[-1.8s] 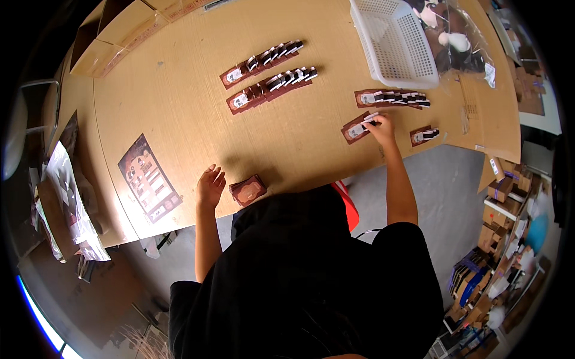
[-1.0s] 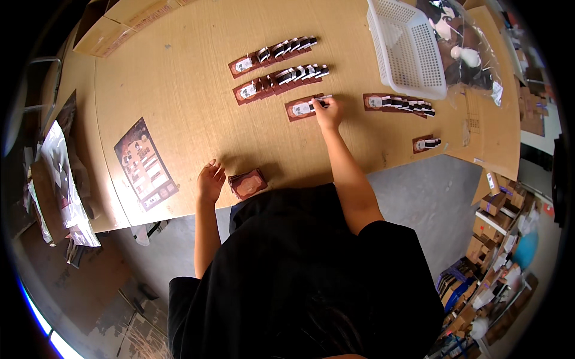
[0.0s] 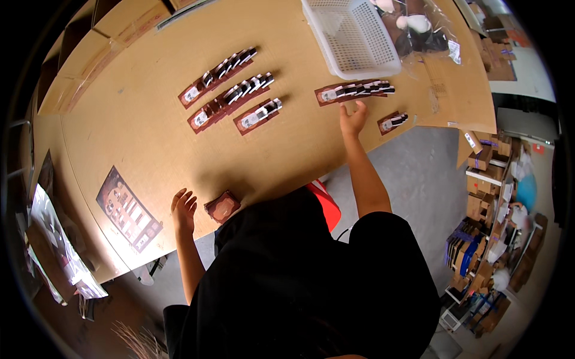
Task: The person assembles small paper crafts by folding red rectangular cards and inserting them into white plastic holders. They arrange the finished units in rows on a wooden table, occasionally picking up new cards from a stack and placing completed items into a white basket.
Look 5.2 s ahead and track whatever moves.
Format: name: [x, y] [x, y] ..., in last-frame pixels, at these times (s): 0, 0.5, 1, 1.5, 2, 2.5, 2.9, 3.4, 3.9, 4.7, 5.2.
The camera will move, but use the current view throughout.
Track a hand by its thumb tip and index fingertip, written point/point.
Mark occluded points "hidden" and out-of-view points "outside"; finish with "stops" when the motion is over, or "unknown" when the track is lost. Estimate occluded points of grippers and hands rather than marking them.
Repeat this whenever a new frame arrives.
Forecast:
long row of opened red cards: [355, 92] [355, 92] [354, 93] [349, 99] [333, 115] [322, 121] [322, 120] [320, 122] [315, 129] [303, 137] [300, 139]
opened red card with curled strip: hidden hidden hidden hidden hidden hidden hidden hidden hidden [350, 118] [337, 120]
left hand: [185, 196]/[186, 189] [330, 131]/[324, 98] [338, 106]/[335, 86] [332, 115]/[331, 89] [316, 132]/[313, 104] [304, 144]/[299, 117] [306, 142]/[302, 111] [307, 139]/[305, 109] [302, 146]/[304, 117] [282, 160]/[279, 129] [276, 160]/[275, 130]
right hand: [343, 104]/[359, 102] [391, 87]/[398, 88] [380, 82]/[380, 85] [373, 89]/[375, 92] [359, 100]/[361, 101] [350, 105]/[351, 103] [345, 130]/[337, 102] [346, 123]/[330, 101] [339, 129]/[325, 113] [358, 115]/[365, 105] [347, 116]/[347, 110]

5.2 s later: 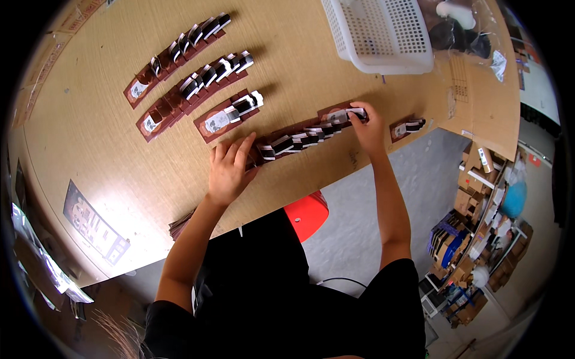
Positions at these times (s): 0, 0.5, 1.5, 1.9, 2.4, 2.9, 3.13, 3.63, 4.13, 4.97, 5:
long row of opened red cards: [287, 145] [289, 145] [300, 139] [296, 139] [286, 142] [283, 144] [277, 146] [248, 159] [224, 163] [218, 162] [218, 162]
opened red card with curled strip: [339, 116] [363, 118] [338, 122] hidden hidden hidden hidden hidden hidden hidden hidden
left hand: [255, 169]/[252, 133] [276, 185]/[274, 133] [325, 122]/[324, 120] [311, 126]/[314, 102] [253, 179]/[240, 139] [261, 166]/[253, 136] [255, 169]/[249, 140] [228, 182]/[219, 155] [207, 186]/[196, 159] [193, 200]/[160, 170] [185, 202]/[153, 177]
right hand: [352, 113]/[354, 104] [375, 121]/[380, 115] [343, 119]/[345, 112] [341, 116]/[341, 110] [332, 117]/[336, 108] [332, 120]/[334, 116] [327, 120]/[328, 118] [294, 130]/[296, 125] [268, 130]/[270, 125] [367, 127]/[383, 123] [382, 126]/[399, 125]

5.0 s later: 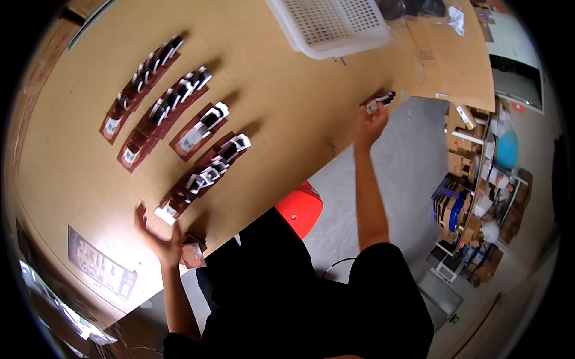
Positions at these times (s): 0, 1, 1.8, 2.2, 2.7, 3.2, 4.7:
small bunch of opened red cards: [377, 101] [333, 133] [242, 187] stops
left hand: [178, 221]/[143, 204] [177, 253]/[157, 242] [186, 254]/[171, 248] [187, 250]/[165, 238] [210, 236]/[183, 216] [200, 233]/[185, 220] [194, 249]/[180, 236]
right hand: [354, 109]/[371, 105] [330, 131]/[346, 109] [244, 177]/[259, 151] [267, 175]/[283, 149] [209, 243]/[178, 233] [199, 230]/[175, 219] [242, 198]/[236, 187]

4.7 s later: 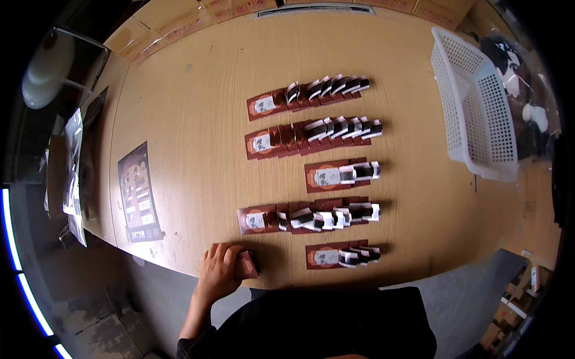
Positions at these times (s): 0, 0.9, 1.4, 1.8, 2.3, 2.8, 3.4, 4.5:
red card with peel strip: hidden hidden hidden hidden hidden hidden [246, 260] [300, 289]
left hand: [239, 270]/[240, 249] [241, 276]/[222, 243] [237, 272]/[223, 244] [236, 269]/[225, 245] [237, 269]/[224, 245] [246, 285]/[224, 249] [242, 281]/[221, 250] [288, 289]/[288, 283]
right hand: [315, 264]/[318, 251] [282, 286]/[267, 262] [264, 268]/[237, 240] [266, 262]/[235, 238] [263, 264]/[235, 238] [259, 273]/[242, 244] [259, 274]/[243, 244] [328, 289]/[324, 266]

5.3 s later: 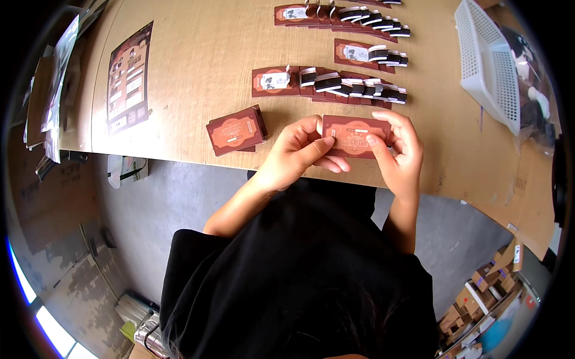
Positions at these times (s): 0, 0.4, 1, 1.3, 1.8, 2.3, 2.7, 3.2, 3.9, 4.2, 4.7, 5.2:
stack of red cards: [236, 130] [236, 130] [243, 132] [225, 129] [202, 131] [197, 136] [203, 130] [183, 122] [175, 123] stops
red card with peel strip: [356, 136] [350, 161] [258, 174] [248, 165] [238, 158] [272, 201] [244, 173] [215, 145] [268, 129] [305, 134] [331, 135] [348, 134]
left hand: [332, 137]/[339, 141] [311, 163]/[314, 165] [240, 138]/[232, 114] [223, 139]/[209, 132] [206, 148]/[196, 139] [209, 162]/[189, 109] [220, 155]/[200, 111] [207, 128]/[169, 106] [234, 148]/[244, 137] [284, 153]/[288, 152] [316, 160]/[324, 157] [331, 155]/[326, 158]
right hand: [368, 134]/[375, 110] [353, 155]/[356, 132] [258, 175]/[261, 147] [246, 161]/[248, 124] [237, 154]/[220, 116] [274, 195]/[256, 150] [243, 164]/[224, 118] [208, 133]/[190, 100] [272, 131]/[275, 93] [306, 143]/[316, 134] [322, 154]/[341, 136] [346, 147]/[353, 147]

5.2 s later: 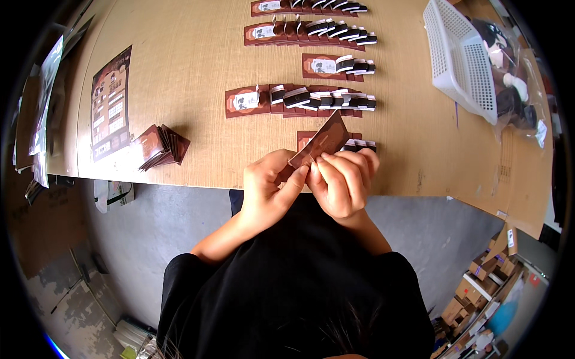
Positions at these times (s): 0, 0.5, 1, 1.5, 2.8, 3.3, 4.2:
red card with peel strip: [317, 146] [308, 152] [306, 152] [303, 151] [254, 156] [255, 153] [224, 105]
left hand: [303, 168]/[299, 171] [298, 163]/[298, 170] [293, 158]/[297, 162] [285, 157]/[290, 161] [233, 160]/[241, 160] [232, 157]/[241, 158] [203, 111]/[199, 100]
right hand: [316, 158]/[323, 158] [328, 154]/[338, 159] [347, 145]/[348, 150] [354, 140]/[353, 145] [300, 155]/[302, 157] [304, 148]/[307, 151] [307, 159]/[306, 160]

